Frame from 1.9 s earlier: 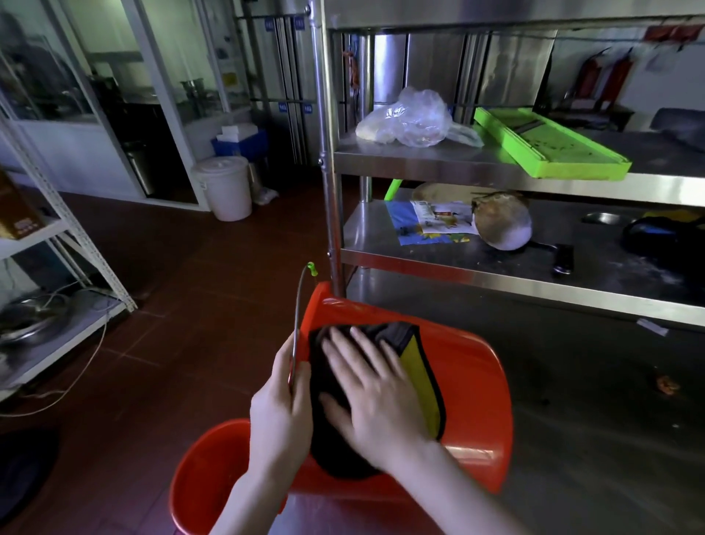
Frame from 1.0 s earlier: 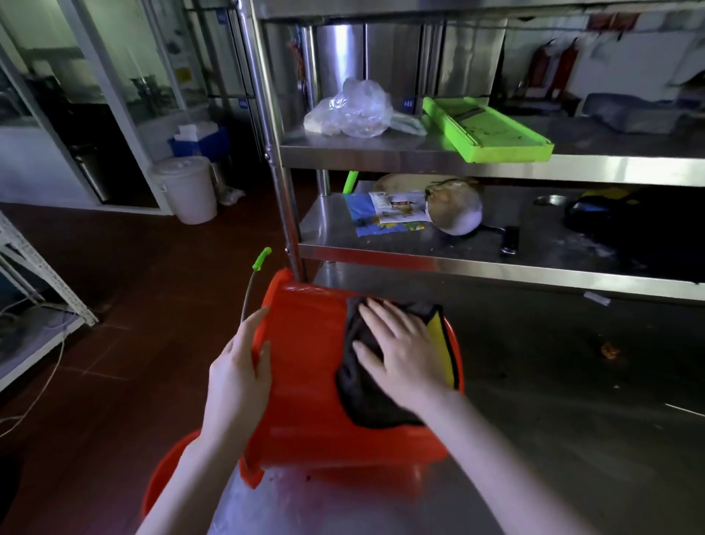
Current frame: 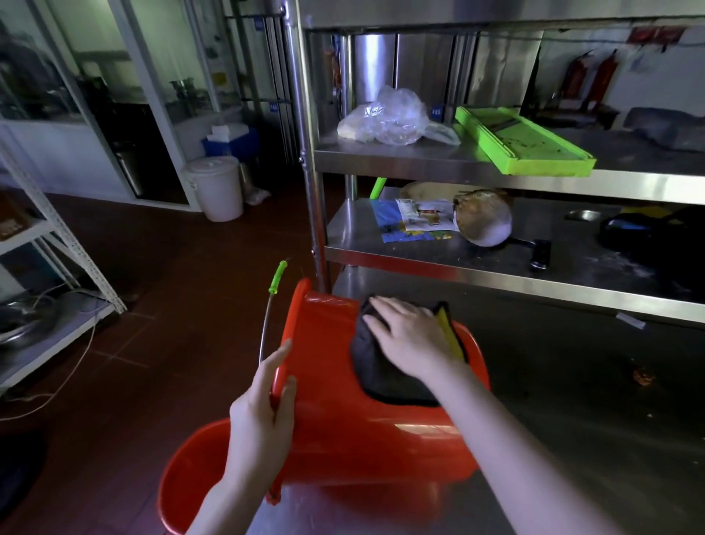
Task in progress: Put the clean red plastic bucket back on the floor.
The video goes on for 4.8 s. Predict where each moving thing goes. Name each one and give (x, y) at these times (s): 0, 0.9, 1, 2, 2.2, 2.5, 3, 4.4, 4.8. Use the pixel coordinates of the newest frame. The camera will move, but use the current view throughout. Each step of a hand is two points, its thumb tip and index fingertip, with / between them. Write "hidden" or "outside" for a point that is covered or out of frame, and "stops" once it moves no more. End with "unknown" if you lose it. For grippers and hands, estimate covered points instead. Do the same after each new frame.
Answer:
red plastic bucket: (372, 392) (374, 394) (374, 394) (360, 405) (368, 417) (369, 391) (365, 398) (362, 401) (370, 405)
black and yellow cloth: (405, 353) (445, 363) (411, 359) (337, 391) (352, 426) (453, 386) (396, 382) (390, 414) (438, 360)
left hand: (294, 380)/(295, 344) (302, 352)/(297, 302) (299, 356)/(296, 314) (276, 347)/(267, 290) (304, 321)/(288, 270) (298, 349)/(289, 295) (286, 369)/(277, 319) (284, 333)/(277, 299) (283, 339)/(276, 306)
right hand: (366, 313)/(370, 295) (426, 318)/(426, 309) (373, 319)/(375, 300) (292, 381)/(300, 335) (304, 430)/(307, 371) (447, 347)/(455, 327) (368, 355)/(371, 326) (349, 405)/(356, 358) (419, 317)/(414, 315)

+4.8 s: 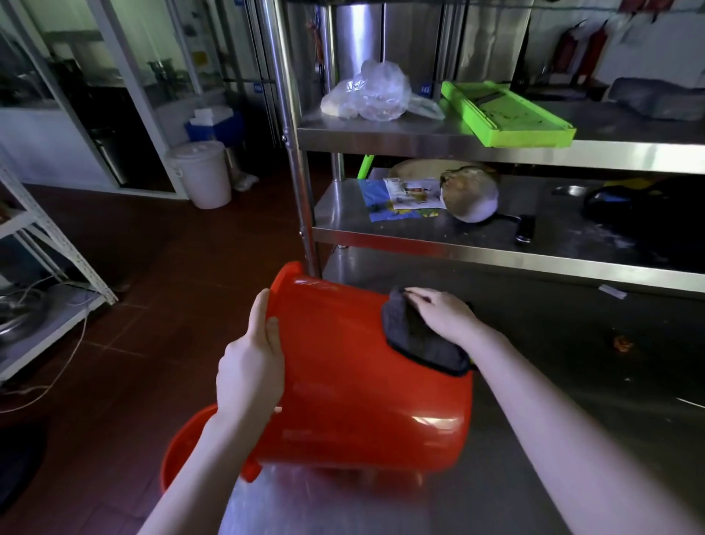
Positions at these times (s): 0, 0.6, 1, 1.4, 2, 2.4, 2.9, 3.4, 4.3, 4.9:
red plastic bucket: (358, 375) (347, 401) (339, 412) (349, 372) (345, 361) (329, 371) (316, 391) (324, 379) (311, 357) (232, 335)
black and yellow cloth: (425, 333) (394, 344) (332, 399) (360, 330) (421, 353) (424, 357) (328, 357) (419, 343) (422, 388) (403, 470)
left hand: (270, 315)/(262, 283) (246, 363)/(249, 357) (283, 290)/(263, 279) (272, 341)/(257, 305) (275, 373)/(250, 332) (258, 336)/(227, 329) (248, 324)/(223, 298) (250, 326)/(220, 304) (274, 329)/(240, 290) (243, 351)/(237, 276)
right hand: (406, 292)/(401, 290) (371, 298)/(370, 300) (277, 404)/(276, 349) (328, 298)/(336, 280) (396, 334)/(399, 304) (406, 330)/(401, 305) (282, 340)/(285, 300) (391, 303)/(384, 302) (411, 411)/(396, 360) (386, 395)/(374, 380)

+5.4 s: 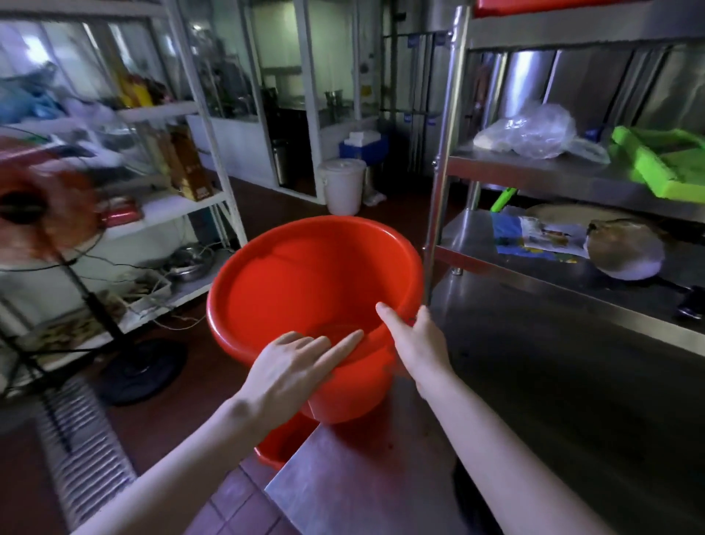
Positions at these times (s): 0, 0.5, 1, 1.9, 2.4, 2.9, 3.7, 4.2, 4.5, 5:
red plastic bucket: (319, 311) (226, 355) (149, 370) (161, 335) (237, 290) (301, 276) (343, 351) (344, 357) (344, 356) (363, 367)
left hand: (342, 364)/(355, 329) (188, 435)/(167, 358) (54, 423)/(17, 386) (95, 351)/(81, 330) (186, 296)/(182, 273) (264, 276)/(264, 259) (312, 341)/(313, 342) (313, 354)/(315, 349) (315, 357)/(315, 351) (329, 370)/(334, 361)
right hand: (381, 303)/(405, 304) (287, 364)/(300, 353) (209, 372)/(232, 348) (202, 340)/(230, 322) (262, 306)/(289, 298) (315, 298)/(340, 293) (358, 371)/(375, 366) (360, 379)/(375, 369) (349, 382)/(353, 383) (369, 396)/(375, 396)

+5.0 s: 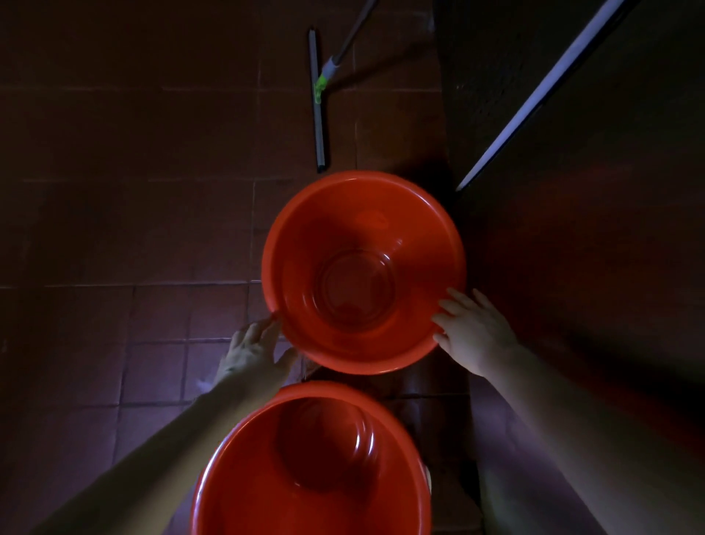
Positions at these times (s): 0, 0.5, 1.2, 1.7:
red plastic bucket: (363, 272) (384, 273) (381, 289) (381, 289)
red plastic bucket: (313, 472) (313, 472) (317, 477) (330, 466)
left hand: (294, 343)/(281, 306) (306, 369)/(294, 329) outside outside
right hand: (429, 332)/(428, 314) (432, 354)/(430, 336) outside outside

